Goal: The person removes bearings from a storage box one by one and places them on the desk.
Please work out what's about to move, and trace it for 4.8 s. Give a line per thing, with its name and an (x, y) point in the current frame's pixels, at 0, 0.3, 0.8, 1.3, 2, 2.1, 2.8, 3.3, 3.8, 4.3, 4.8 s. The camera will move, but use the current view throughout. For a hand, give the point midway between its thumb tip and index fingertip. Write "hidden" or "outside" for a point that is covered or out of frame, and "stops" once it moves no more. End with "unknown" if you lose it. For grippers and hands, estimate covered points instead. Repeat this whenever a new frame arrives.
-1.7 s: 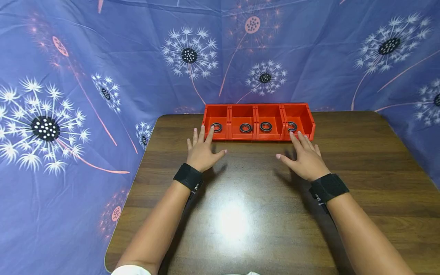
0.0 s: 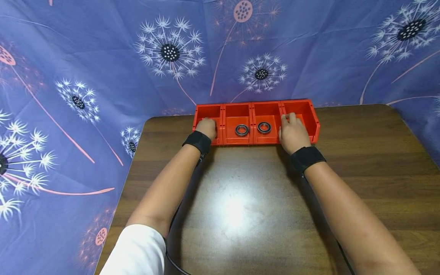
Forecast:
metal ring bearing: hidden hidden (213, 122) (225, 144) (233, 161) (232, 161) (233, 165) stops
left hand: (214, 130) (214, 129) (217, 124) (231, 147) (237, 164) (237, 165) (238, 168) (239, 168) (245, 137) (249, 118) (250, 130)

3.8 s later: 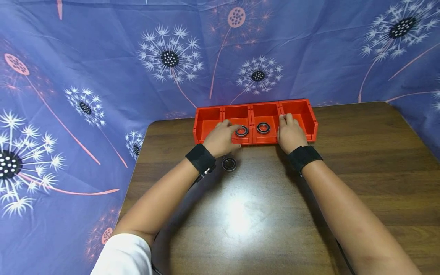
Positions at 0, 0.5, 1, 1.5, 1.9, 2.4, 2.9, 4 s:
metal ring bearing: (241, 131) (241, 131) (245, 131) (246, 129) (243, 123) (251, 129) (254, 156) (258, 163)
left hand: (243, 137) (247, 119) (249, 130) (246, 133) (247, 124) (256, 131) (259, 157) (262, 166)

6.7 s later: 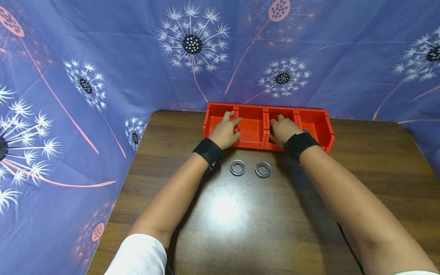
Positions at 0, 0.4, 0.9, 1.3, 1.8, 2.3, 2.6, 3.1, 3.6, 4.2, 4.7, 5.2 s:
metal ring bearing: (274, 131) (275, 129) (263, 173) (259, 191) (259, 192) (259, 193) stops
metal ring bearing: (305, 134) (305, 134) (305, 134) (305, 134) (305, 134) (305, 134) (305, 134) (305, 134) (307, 134) (309, 127) (307, 156) (292, 196)
right hand: (274, 129) (273, 128) (262, 173) (258, 192) (257, 196) (258, 196) (258, 186) (302, 126) (307, 133) (313, 126) (307, 159) (293, 199)

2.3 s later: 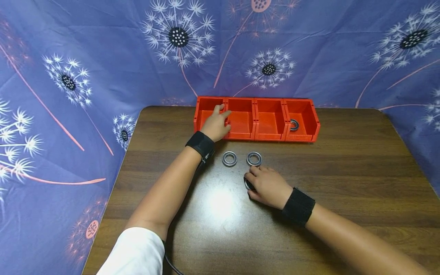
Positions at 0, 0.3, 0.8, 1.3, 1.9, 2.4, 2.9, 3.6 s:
metal ring bearing: (293, 125) (293, 125) (293, 125) (294, 124) (296, 118) (294, 144) (281, 183) (282, 187)
right hand: (249, 186) (249, 176) (289, 116) (294, 124) (299, 117) (294, 147) (282, 186) (282, 190)

